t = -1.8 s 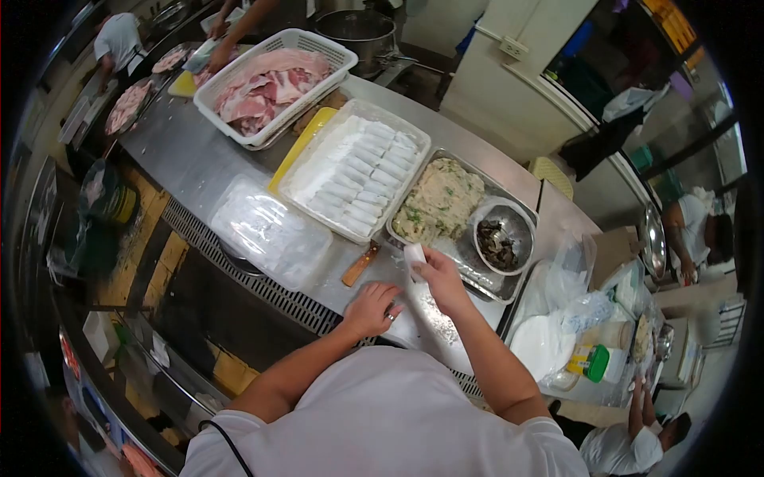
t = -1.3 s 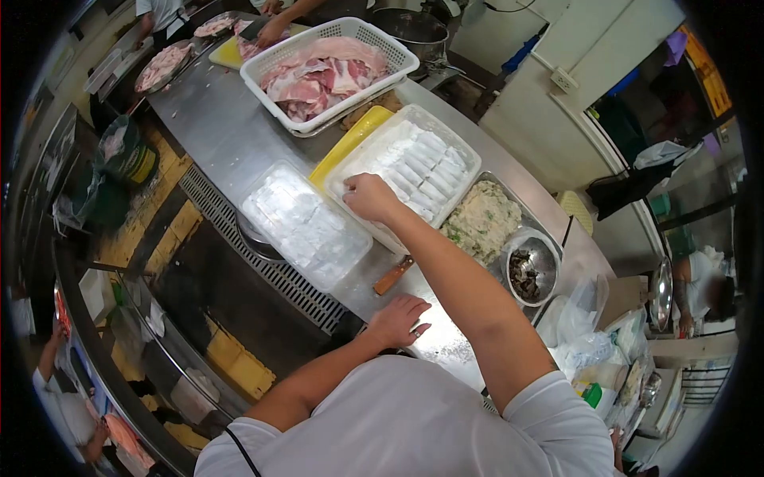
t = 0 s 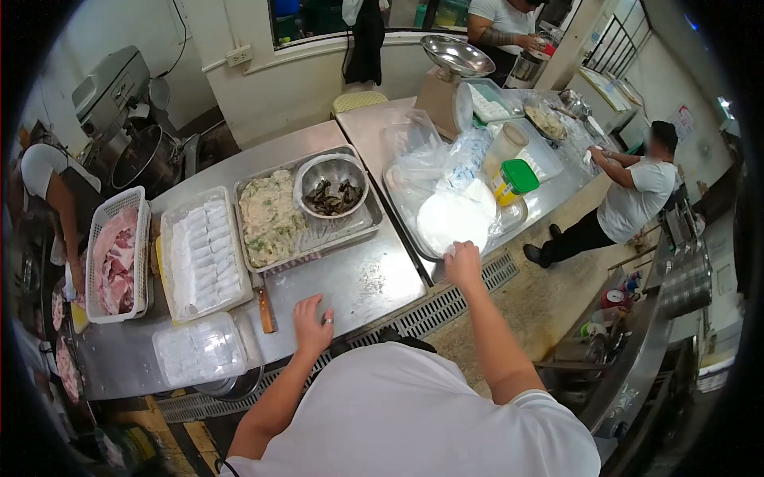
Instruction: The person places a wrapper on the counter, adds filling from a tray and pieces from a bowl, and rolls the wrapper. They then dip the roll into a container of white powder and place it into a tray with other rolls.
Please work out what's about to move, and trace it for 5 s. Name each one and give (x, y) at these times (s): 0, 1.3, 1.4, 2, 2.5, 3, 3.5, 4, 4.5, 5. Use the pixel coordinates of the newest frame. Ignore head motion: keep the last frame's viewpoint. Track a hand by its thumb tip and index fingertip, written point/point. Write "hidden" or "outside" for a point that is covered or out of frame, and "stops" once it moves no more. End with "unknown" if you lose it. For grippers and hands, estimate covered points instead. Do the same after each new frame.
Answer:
round translucent wrapper: (452, 223) (370, 267) (349, 271) (327, 284) stops
left hand: (329, 312)/(320, 296) (352, 306)/(358, 286) (335, 309)/(344, 294) (322, 313)/(316, 306) stops
right hand: (447, 254)/(451, 246) (375, 309)/(371, 300) (367, 310)/(360, 298) (367, 298)/(368, 291) (381, 304)/(380, 283) (286, 242)/(278, 238) (281, 257)/(286, 260) (298, 251)/(296, 247) (288, 252)/(290, 253) (297, 258)/(295, 254)

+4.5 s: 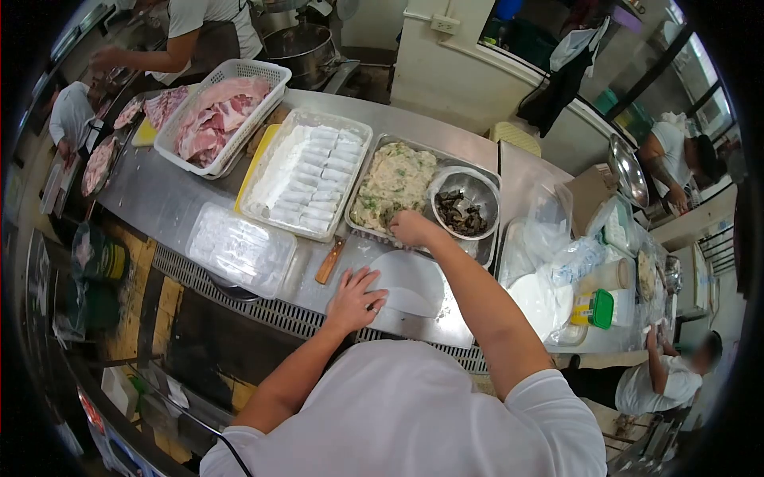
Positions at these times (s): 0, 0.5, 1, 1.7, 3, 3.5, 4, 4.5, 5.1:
lump of pale filling: (393, 224) (395, 231) (410, 287) (396, 298) stops
small pinch of pale filling: hidden hidden hidden hidden hidden (380, 230) (394, 231) (413, 302) hidden
right hand: (389, 230)/(389, 230) (397, 242)/(397, 237) (407, 293)/(408, 285) (398, 303)/(394, 298) (412, 298)/(415, 286) (382, 234)/(381, 226) (396, 228)/(395, 226) (420, 303)/(416, 302) (478, 228)/(479, 223)

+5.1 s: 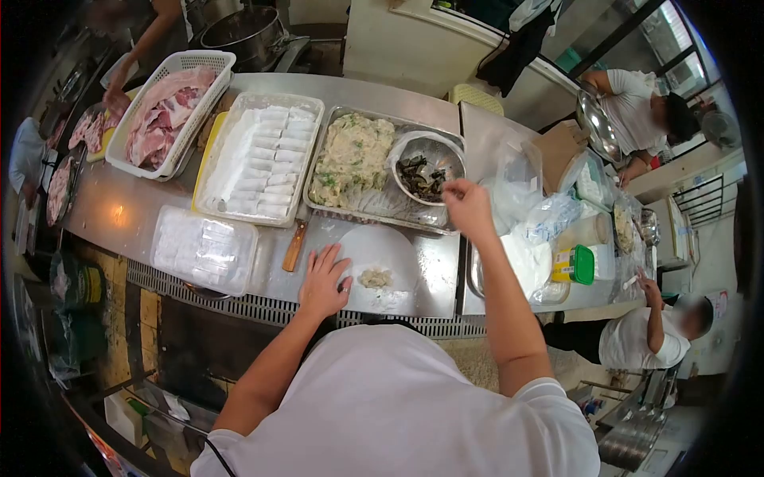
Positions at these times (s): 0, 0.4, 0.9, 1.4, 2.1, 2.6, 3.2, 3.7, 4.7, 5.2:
dark mushroom piece: hidden hidden hidden hidden hidden (418, 182) (369, 276) stops
right hand: (445, 194)/(445, 188) (431, 178)/(428, 175) (419, 184)/(418, 179) (428, 173)/(423, 168) (416, 187)/(410, 181) (421, 183)/(420, 178) (373, 276)/(372, 272) (379, 282)/(376, 279) (403, 272)/(399, 263) (407, 271)/(407, 270)

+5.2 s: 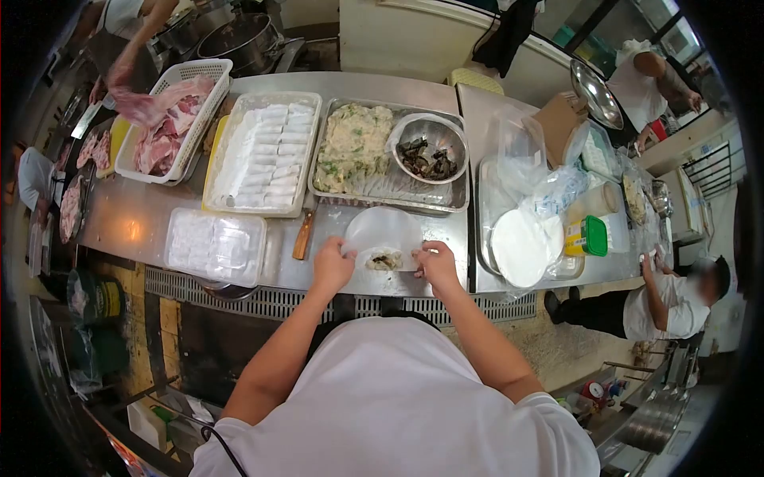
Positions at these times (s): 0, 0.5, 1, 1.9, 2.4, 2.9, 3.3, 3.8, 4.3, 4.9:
round translucent wrapper: (383, 241) (388, 242) (392, 240) (390, 267) (393, 260) (391, 264) (392, 261) (393, 266) stops
left hand: (352, 252)/(346, 249) (367, 266)/(360, 265) (382, 276)/(387, 257) (380, 299)/(389, 278) (387, 271)/(385, 269) (385, 271)/(388, 263) (389, 267)/(394, 252) (385, 272)/(389, 257) (379, 277)/(383, 263) (379, 276)/(383, 262)
right hand: (416, 251)/(416, 250) (408, 267)/(411, 267) (394, 267)/(395, 261) (399, 301)/(395, 280) (400, 274)/(401, 269) (399, 274)/(400, 269) (399, 264)/(399, 256) (413, 220)/(420, 208) (365, 213)/(358, 196) (405, 260)/(375, 249)

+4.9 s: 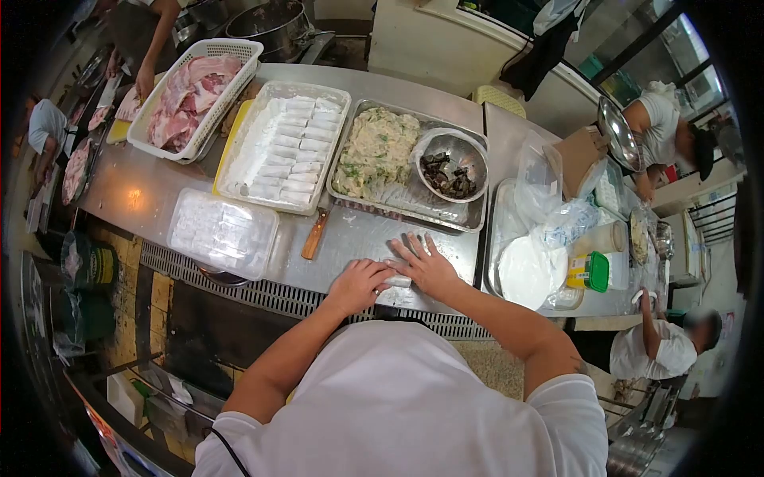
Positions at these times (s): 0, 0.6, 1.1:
right hand: (414, 272)/(386, 258) (420, 284)/(415, 271) (417, 289)/(401, 270)

